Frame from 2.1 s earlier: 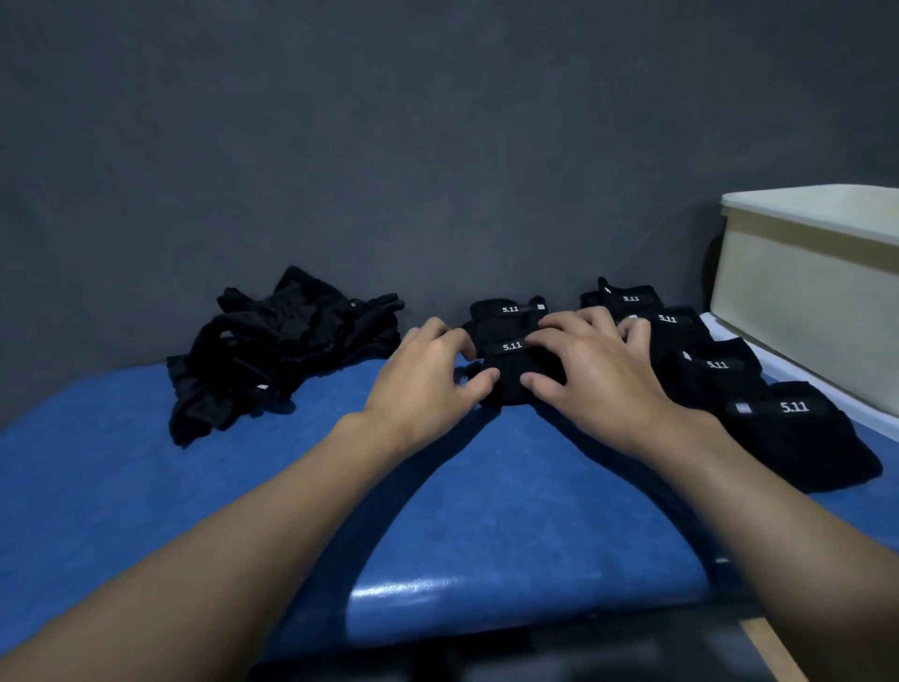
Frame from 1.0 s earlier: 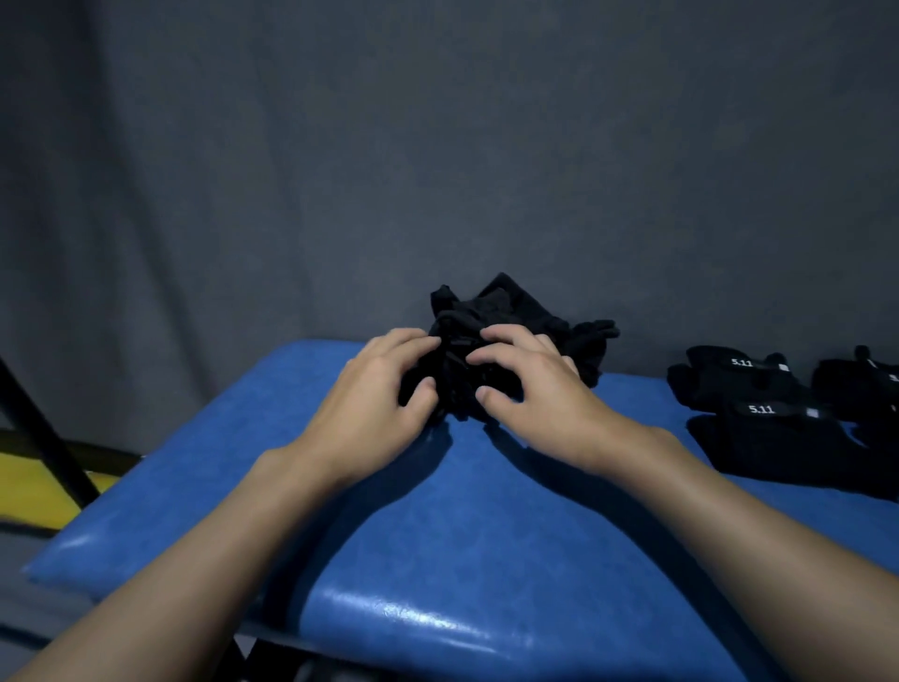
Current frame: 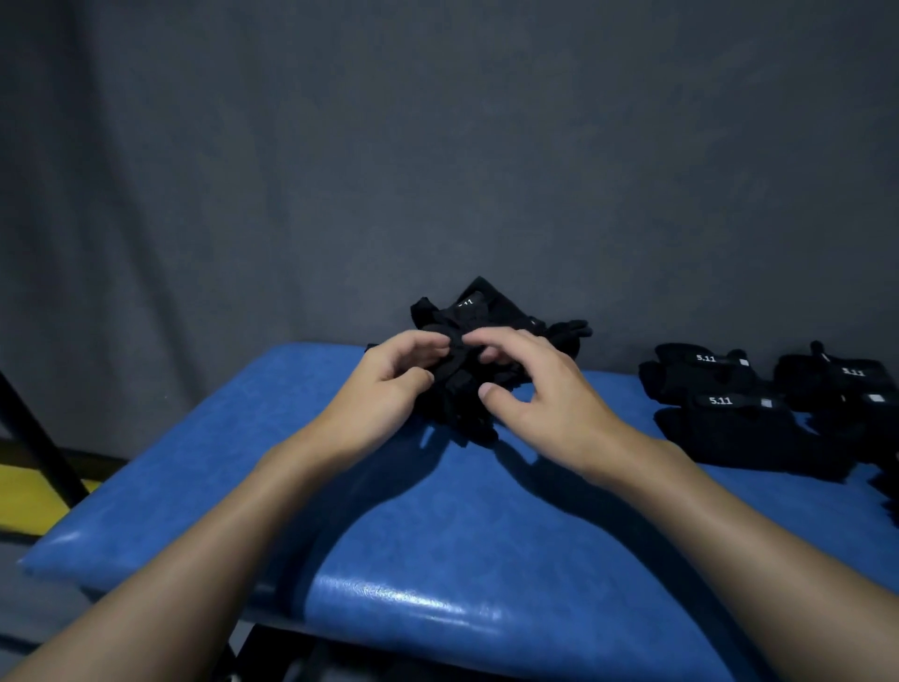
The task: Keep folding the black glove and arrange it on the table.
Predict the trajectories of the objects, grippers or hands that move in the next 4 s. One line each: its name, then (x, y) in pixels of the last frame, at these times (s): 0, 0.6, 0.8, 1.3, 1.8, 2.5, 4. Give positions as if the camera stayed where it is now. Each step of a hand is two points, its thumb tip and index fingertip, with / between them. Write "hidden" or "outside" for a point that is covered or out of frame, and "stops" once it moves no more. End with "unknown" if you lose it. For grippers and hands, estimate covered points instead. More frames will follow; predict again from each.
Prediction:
black fingerless glove: (461, 368) (471, 373) (484, 361) (507, 401) (557, 365) (622, 366) (637, 507)
black fingerless glove: (461, 415) (468, 416) (466, 421) (477, 463) (525, 467) (523, 487) (523, 487)
left hand: (419, 376)/(450, 348) (442, 353)/(457, 337) (448, 349)/(467, 321) (479, 387)/(495, 370) (554, 388)/(589, 347) (601, 383)/(595, 312) (645, 550)/(608, 468)
right hand: (483, 386)/(459, 339) (495, 366)/(475, 328) (519, 344)/(500, 314) (529, 401)/(513, 364) (601, 397)/(566, 318) (666, 442)/(635, 363) (661, 551)/(642, 470)

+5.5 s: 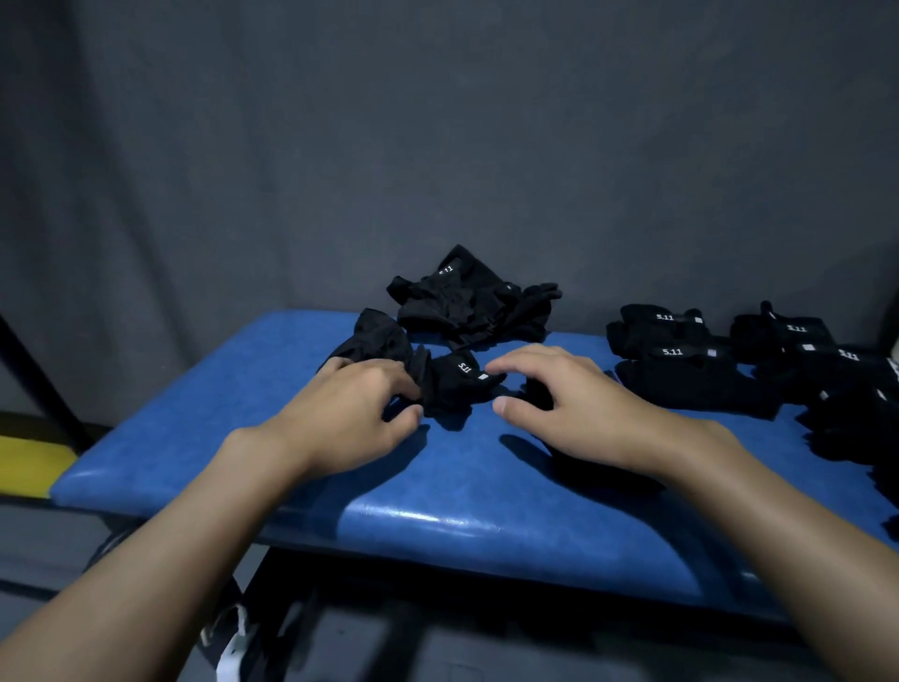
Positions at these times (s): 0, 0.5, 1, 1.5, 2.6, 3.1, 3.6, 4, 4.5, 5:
black fingerless glove: (447, 380) (440, 390) (428, 409) (410, 413) (594, 372) (605, 409) (607, 414) (591, 409) (599, 412) (601, 422)
left hand: (420, 406)/(420, 406) (403, 406)/(441, 383) (413, 422)/(427, 388) (386, 402)/(388, 381) (560, 369)/(556, 321) (565, 408)/(562, 361) (516, 370)/(522, 368) (519, 401)/(522, 399) (565, 387)/(564, 369) (580, 440)/(565, 392)
right hand: (494, 396)/(477, 363) (471, 406)/(462, 378) (456, 388)/(442, 372) (433, 392)/(424, 387) (617, 394)/(618, 350) (624, 427)/(628, 385) (619, 439)/(599, 409) (593, 467)/(576, 431) (601, 449)/(590, 441) (614, 423)/(611, 392)

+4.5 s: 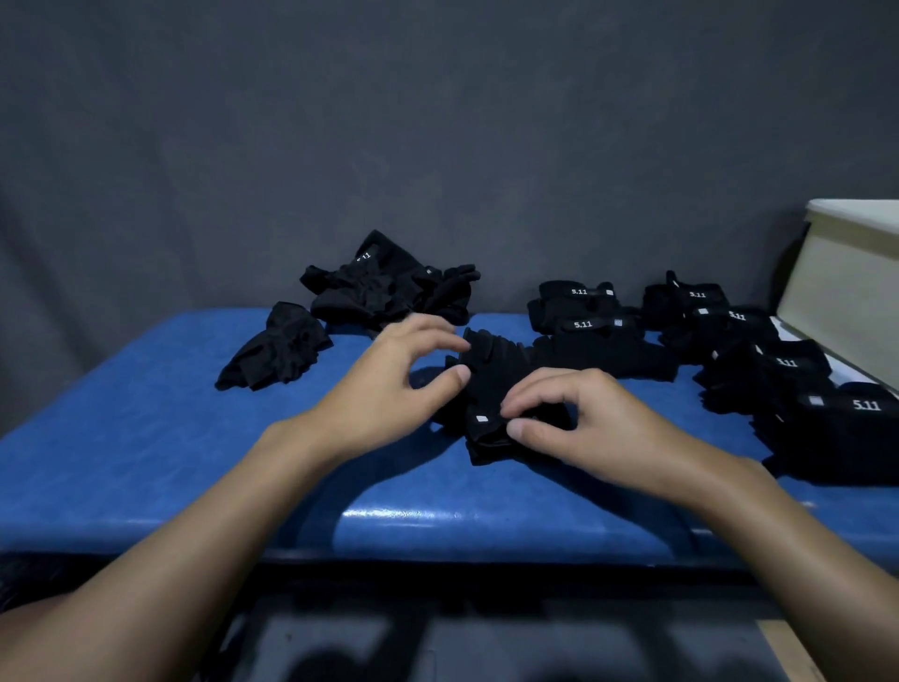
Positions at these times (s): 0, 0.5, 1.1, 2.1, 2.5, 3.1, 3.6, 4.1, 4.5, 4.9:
black fingerless glove: (494, 454) (514, 454) (514, 452) (500, 453) (501, 430) (508, 423) (511, 417) (512, 415) stops
left hand: (470, 367)/(472, 349) (484, 419)/(479, 372) (486, 406)/(469, 346) (451, 387)/(461, 383) (496, 408)/(499, 365) (496, 430)/(490, 371) (500, 465)/(509, 394) (491, 438)/(498, 410) (499, 456)/(511, 390) (473, 422)/(498, 366)
right hand: (506, 426)/(496, 419) (522, 398)/(523, 368) (521, 393)/(531, 353) (507, 413)/(498, 363) (507, 425)/(499, 370) (509, 436)/(500, 377) (542, 460)/(508, 413) (542, 459)/(514, 406) (548, 430)/(521, 410) (536, 411)/(518, 400)

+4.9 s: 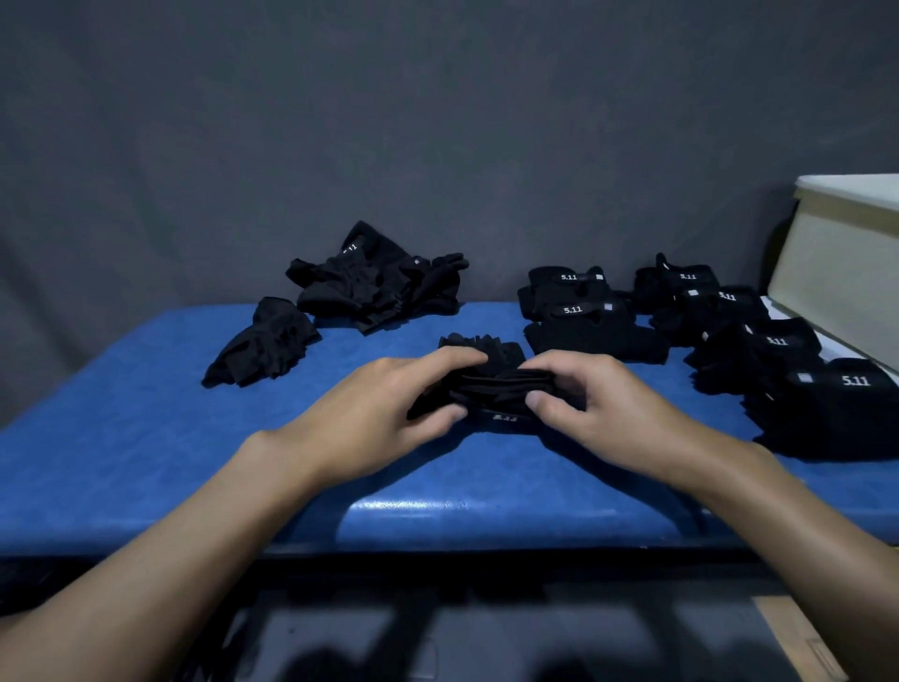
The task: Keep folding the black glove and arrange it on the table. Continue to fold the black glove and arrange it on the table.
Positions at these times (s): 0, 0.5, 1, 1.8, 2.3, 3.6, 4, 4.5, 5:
black fingerless glove: (497, 397) (478, 401) (471, 389) (467, 396) (468, 399) (466, 400) (527, 406) (634, 388) (631, 383)
black fingerless glove: (494, 377) (477, 384) (471, 377) (467, 388) (468, 391) (466, 393) (527, 400) (635, 383) (632, 377)
left hand: (462, 411)/(485, 354) (444, 381)/(457, 342) (441, 363)/(442, 328) (446, 389)/(453, 361) (450, 410)/(460, 365) (447, 420)/(448, 380) (508, 428)/(508, 384) (611, 402)/(605, 367) (610, 397)/(603, 359)
right hand: (525, 397)/(507, 387) (504, 395)/(496, 356) (493, 372)/(492, 341) (482, 408)/(472, 366) (483, 414)/(470, 368) (484, 417)/(470, 364) (539, 423)/(527, 365) (637, 403)/(633, 351) (637, 393)/(632, 343)

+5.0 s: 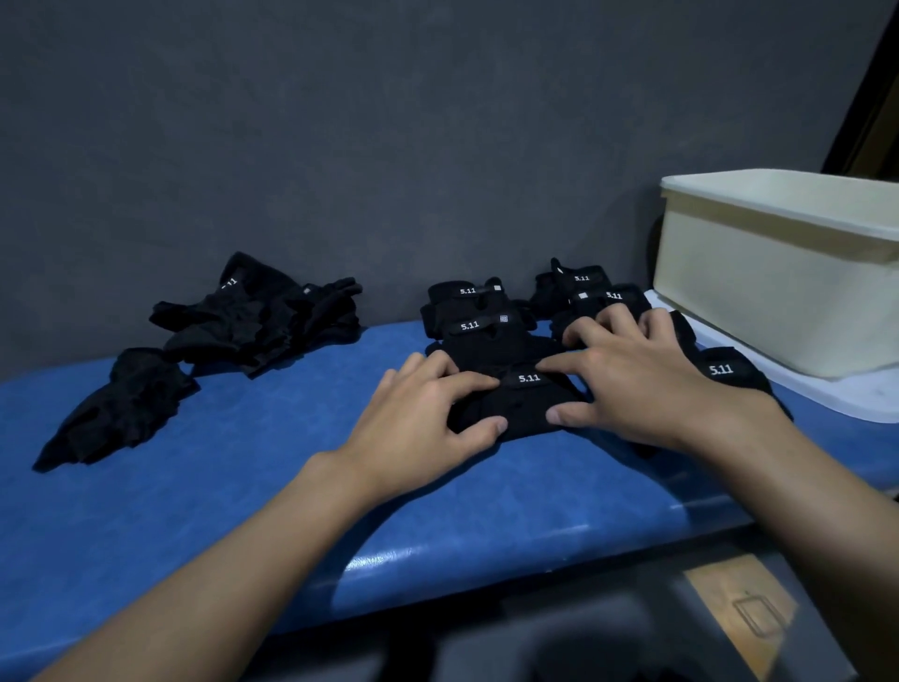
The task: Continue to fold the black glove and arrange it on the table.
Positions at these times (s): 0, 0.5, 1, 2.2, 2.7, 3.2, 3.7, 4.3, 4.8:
black fingerless glove: (520, 401) (518, 394) (519, 397) (465, 400) stops
black fingerless glove: (520, 395) (518, 389) (519, 391) (463, 396) stops
black fingerless glove: (119, 409) (119, 409) (119, 409) (119, 409) (128, 398) (152, 426) (199, 412) (229, 429) (229, 462)
left hand: (502, 418)/(498, 375) (506, 409)/(497, 368) (502, 412)/(494, 369) (357, 401)/(359, 369) (96, 430)/(122, 398) (81, 425)/(112, 400) (140, 410)/(143, 416) (167, 406)/(162, 382) (160, 431)/(168, 426)
right hand: (532, 408)/(525, 356) (529, 400)/(524, 344) (528, 404)/(523, 346) (430, 381)/(420, 338) (177, 445)/(181, 399) (121, 446)/(143, 397) (225, 400)/(186, 385) (257, 375)/(273, 346) (260, 419)/(247, 409)

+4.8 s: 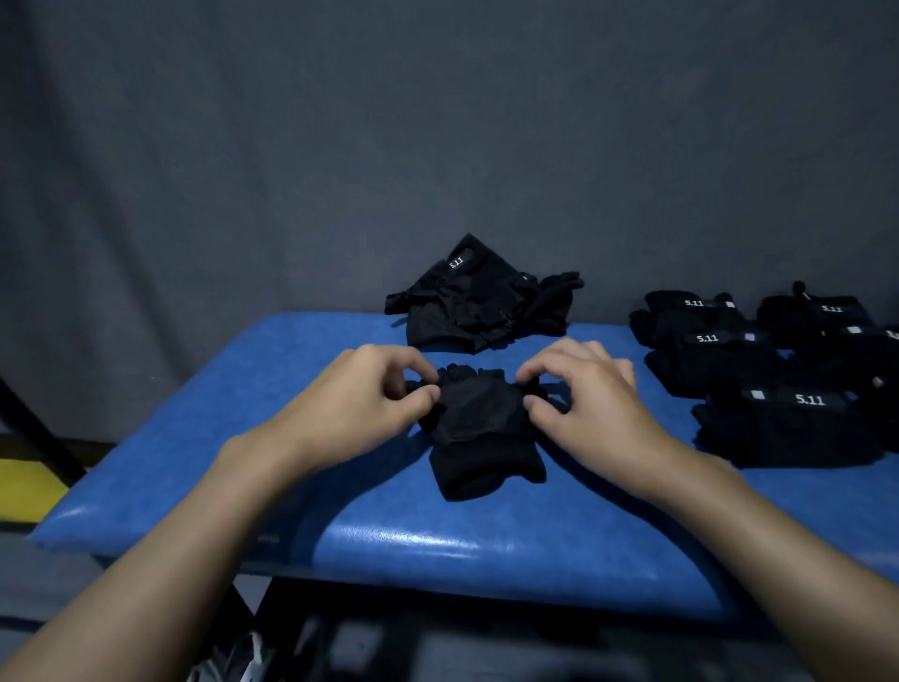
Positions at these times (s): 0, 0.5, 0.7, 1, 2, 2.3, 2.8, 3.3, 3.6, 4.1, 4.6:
black fingerless glove: (452, 312) (452, 312) (452, 312) (452, 312) (452, 312) (452, 312) (450, 312) (455, 302) (457, 292) (459, 305) (477, 346)
left hand: (439, 387)/(442, 384) (471, 458)/(463, 378) (487, 433)/(477, 373) (485, 468)/(469, 373) (472, 469)/(461, 380) (465, 402)/(462, 363) (457, 359)/(451, 340) (446, 319)/(445, 262) (438, 308)/(430, 240) (448, 307)/(419, 244) (458, 346)/(426, 291)
right hand: (516, 395)/(511, 383) (491, 466)/(480, 408) (488, 430)/(490, 358) (491, 459)/(487, 371) (508, 478)/(488, 364) (500, 465)/(477, 368) (474, 371)/(468, 341) (476, 356)/(470, 312) (478, 352)/(463, 306) (489, 335)/(477, 289) (499, 353)/(495, 302)

